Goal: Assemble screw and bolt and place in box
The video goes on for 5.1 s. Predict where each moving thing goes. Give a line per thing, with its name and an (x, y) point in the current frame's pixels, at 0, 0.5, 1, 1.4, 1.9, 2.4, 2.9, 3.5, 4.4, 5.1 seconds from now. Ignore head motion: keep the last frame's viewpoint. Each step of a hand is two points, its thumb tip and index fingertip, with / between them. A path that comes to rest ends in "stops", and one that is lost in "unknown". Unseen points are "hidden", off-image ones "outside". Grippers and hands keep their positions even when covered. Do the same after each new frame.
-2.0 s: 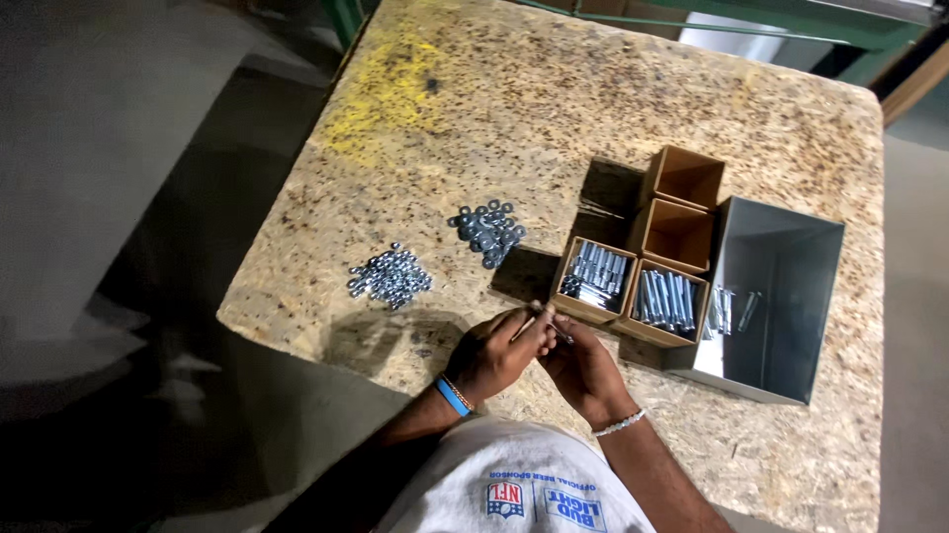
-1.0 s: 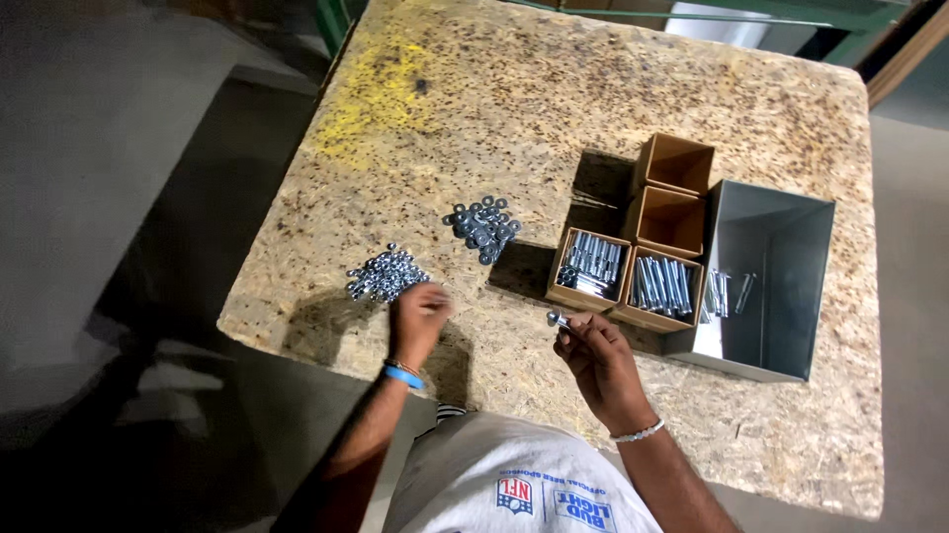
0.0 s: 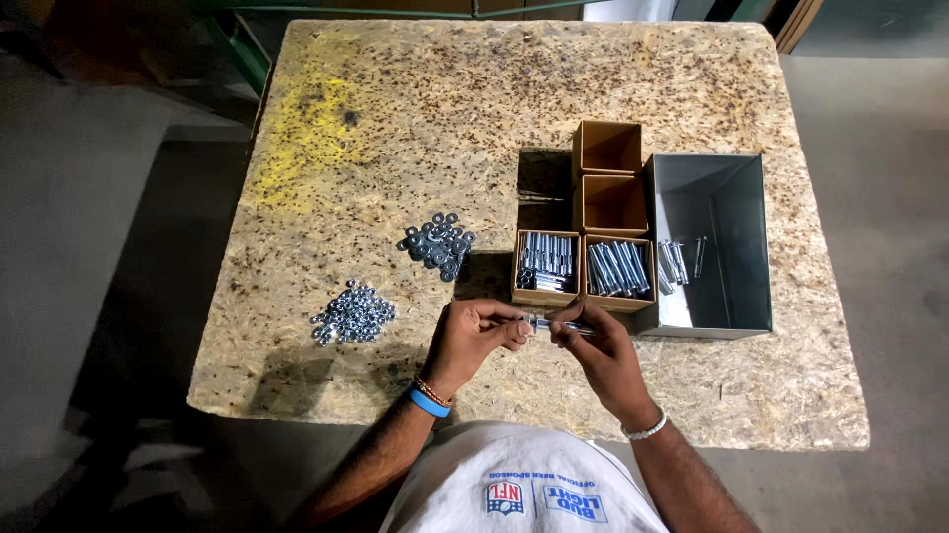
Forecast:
steel bolt with sleeve: (558, 326) (556, 322) (548, 317) (548, 312) (546, 315) (623, 286) hidden hidden hidden hidden
left hand: (530, 325)/(525, 315) (530, 323)/(526, 313) (525, 326)/(523, 307) (511, 315)/(522, 301) (517, 313)/(512, 327) (510, 314)/(512, 317) (492, 310)/(495, 323) (507, 304)/(511, 319) (524, 273)/(524, 247) (526, 264)/(527, 237)
right hand: (549, 326)/(550, 323) (550, 322)/(548, 323) (545, 317)/(544, 323) (543, 313)/(542, 314) (527, 327)/(532, 309) (621, 292)/(611, 303) (667, 273)/(675, 264) (612, 280)/(621, 279) (610, 254)/(613, 246) (613, 298)/(605, 290)

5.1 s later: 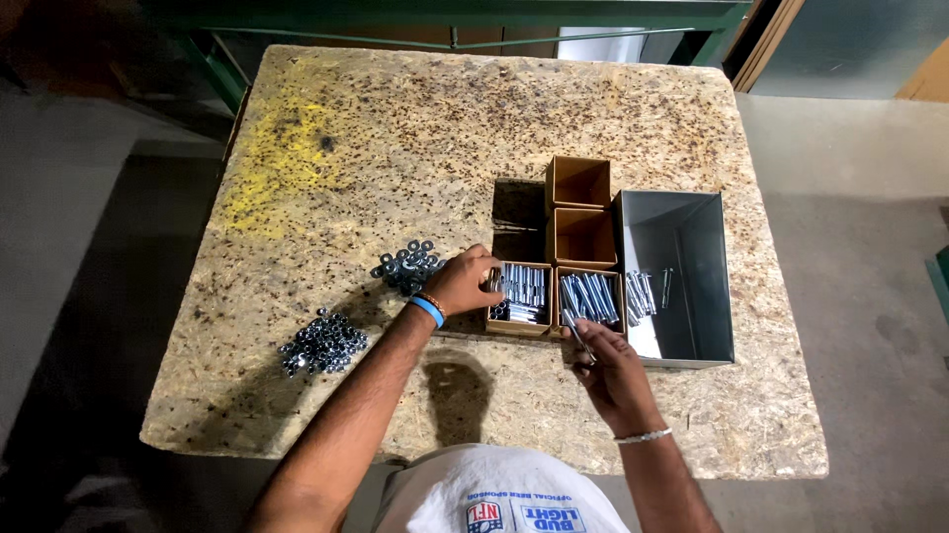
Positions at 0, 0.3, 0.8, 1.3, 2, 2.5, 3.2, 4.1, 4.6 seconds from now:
steel bolt: (580, 338) (558, 328) (549, 321) (520, 341) (525, 354) (533, 361) (499, 360) (502, 365) (507, 365)
steel sleeve: (494, 277) (495, 261) (464, 298) (474, 345) (520, 352) (529, 357) (496, 358) (497, 361) (503, 365)
steel washer: hidden hidden hidden hidden hidden hidden (472, 349) (486, 354) (491, 363)
left hand: (499, 294)/(500, 267) (483, 254)/(489, 257) (483, 295)/(485, 285) (486, 348)/(495, 332) (435, 310)/(430, 301) (429, 297)/(429, 301) (470, 369)/(474, 352) (368, 346)/(363, 350) (481, 370)/(479, 356)
right hand: (583, 331)/(575, 323) (565, 324)/(560, 317) (553, 320)/(551, 319) (494, 345)/(508, 340) (526, 351)/(525, 350) (533, 356)/(534, 357) (496, 355)/(498, 357) (504, 359)/(504, 359) (515, 366)/(512, 370)

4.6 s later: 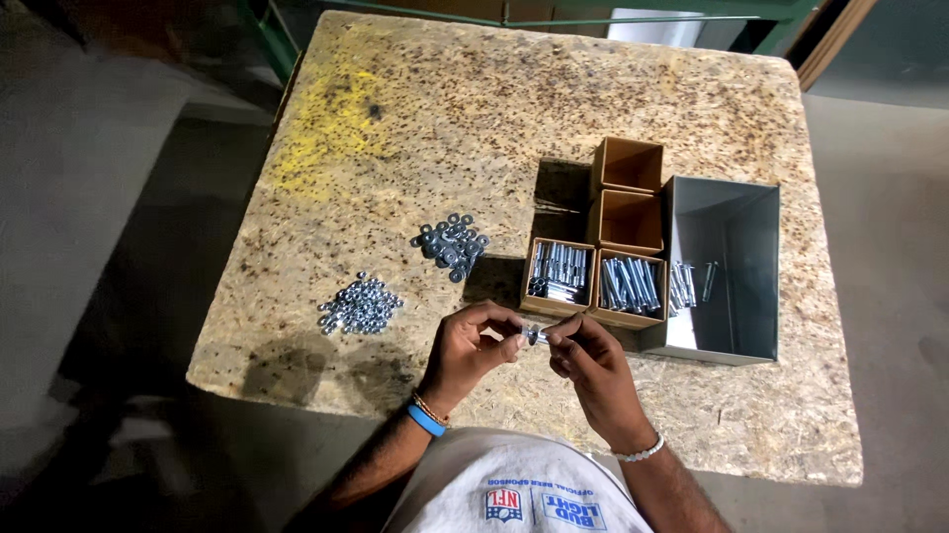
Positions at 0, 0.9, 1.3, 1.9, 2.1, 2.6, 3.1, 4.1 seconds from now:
steel bolt: (549, 338) (565, 335) (567, 341) (565, 337) (564, 339) (562, 332) stops
left hand: (523, 340)/(521, 326) (542, 338)/(540, 330) (539, 337)/(539, 325) (538, 340)/(537, 323) (535, 337)/(530, 331) (537, 340)/(532, 324) (538, 337)/(542, 310) (525, 313)/(527, 315)

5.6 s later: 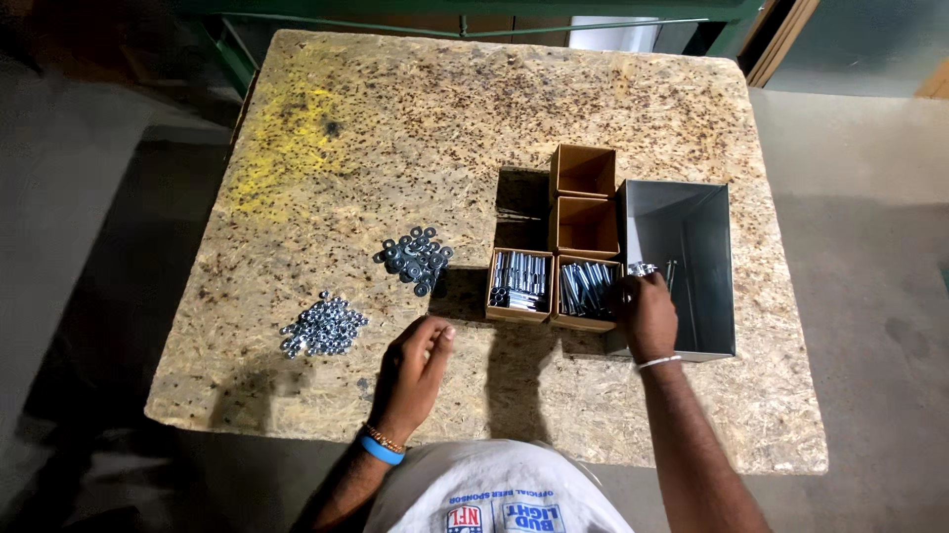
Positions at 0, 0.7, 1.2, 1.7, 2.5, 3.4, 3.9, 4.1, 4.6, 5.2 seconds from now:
steel bolt: hidden (616, 271) (618, 323) (601, 316) (522, 322) (499, 344) (481, 360) (493, 344) (505, 334) (488, 328)
steel sleeve: hidden hidden hidden (485, 263) (454, 342) (452, 361) (475, 360) (489, 344) (501, 331) (485, 326)
left hand: (449, 329)/(456, 333) (512, 298)/(496, 296) (516, 285)/(503, 288) (491, 261)/(484, 260) (462, 307)/(492, 322) (457, 384)/(479, 309) (443, 288)/(454, 300) (428, 298)/(419, 292) (421, 294)/(418, 293) (470, 326)/(475, 316)
right hand: (612, 292)/(615, 292) (619, 285)/(622, 283) (624, 313)/(621, 316) (601, 314)/(599, 314) (538, 318)/(536, 321) (520, 330)/(513, 340) (488, 353)/(502, 363) (502, 343)/(515, 354) (512, 330)/(513, 340) (496, 324)/(490, 333)

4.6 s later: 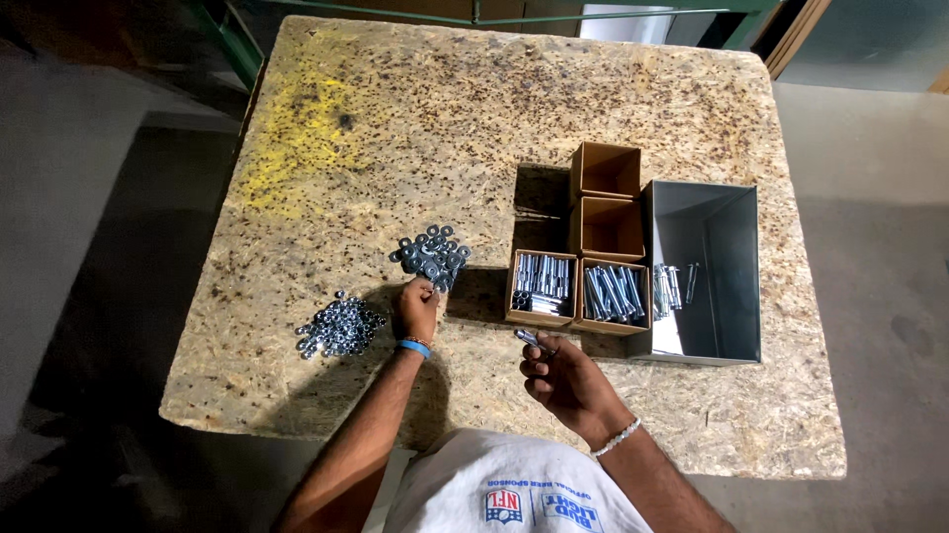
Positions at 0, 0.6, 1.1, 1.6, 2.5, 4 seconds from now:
steel bolt: (532, 341) (515, 335) (519, 335) (523, 337) (544, 345) (578, 328)
steel sleeve: (528, 338) (512, 332) (517, 334) (521, 336) (541, 343) (572, 325)
steel washer: hidden (503, 321) (510, 326) (514, 328) (517, 341) (554, 318)
left hand: (439, 294)/(436, 293) (500, 334)/(506, 325) (383, 330)/(384, 318) (428, 315)/(429, 308) (508, 345)/(516, 333) (471, 319)/(469, 312)
right hand: (540, 337)/(541, 347) (523, 330)/(517, 339) (525, 332)/(526, 342) (530, 336)/(533, 341) (535, 342)/(536, 342) (573, 329)/(572, 327)

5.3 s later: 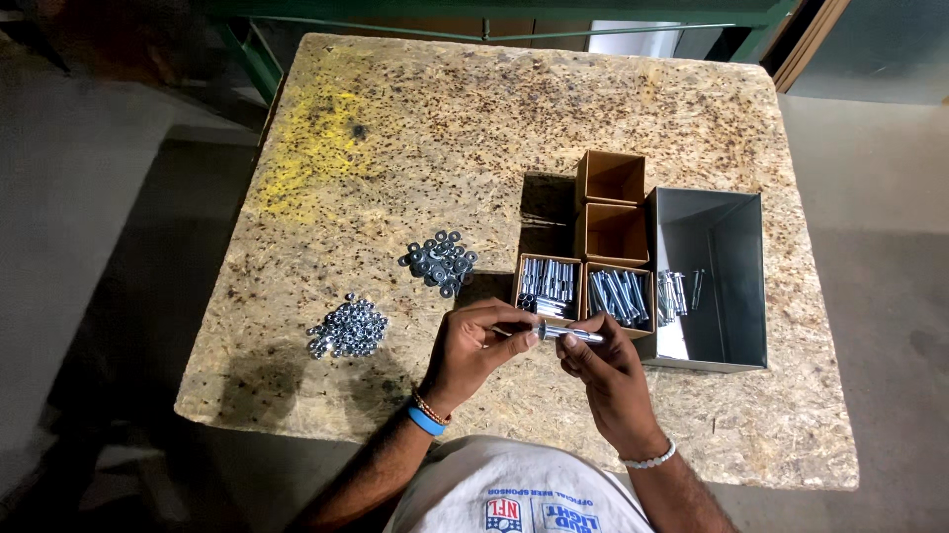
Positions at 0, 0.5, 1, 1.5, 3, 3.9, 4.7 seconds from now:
steel bolt: (571, 335) (568, 338) (565, 343) (557, 342) (638, 315) hidden hidden
steel sleeve: (560, 333) (558, 336) (554, 341) (548, 340) (633, 317) hidden hidden
left hand: (537, 338)/(539, 322) (535, 345)/(536, 326) (535, 349)/(541, 333) (531, 342)/(533, 324) (516, 332)/(520, 343) (505, 331)/(501, 350) (533, 299)/(541, 292)
right hand: (568, 342)/(574, 341) (566, 344)/(571, 343) (569, 342)/(573, 356) (563, 340)/(570, 357) (628, 320)/(628, 305) (621, 295)/(633, 295) (667, 310)/(662, 311)

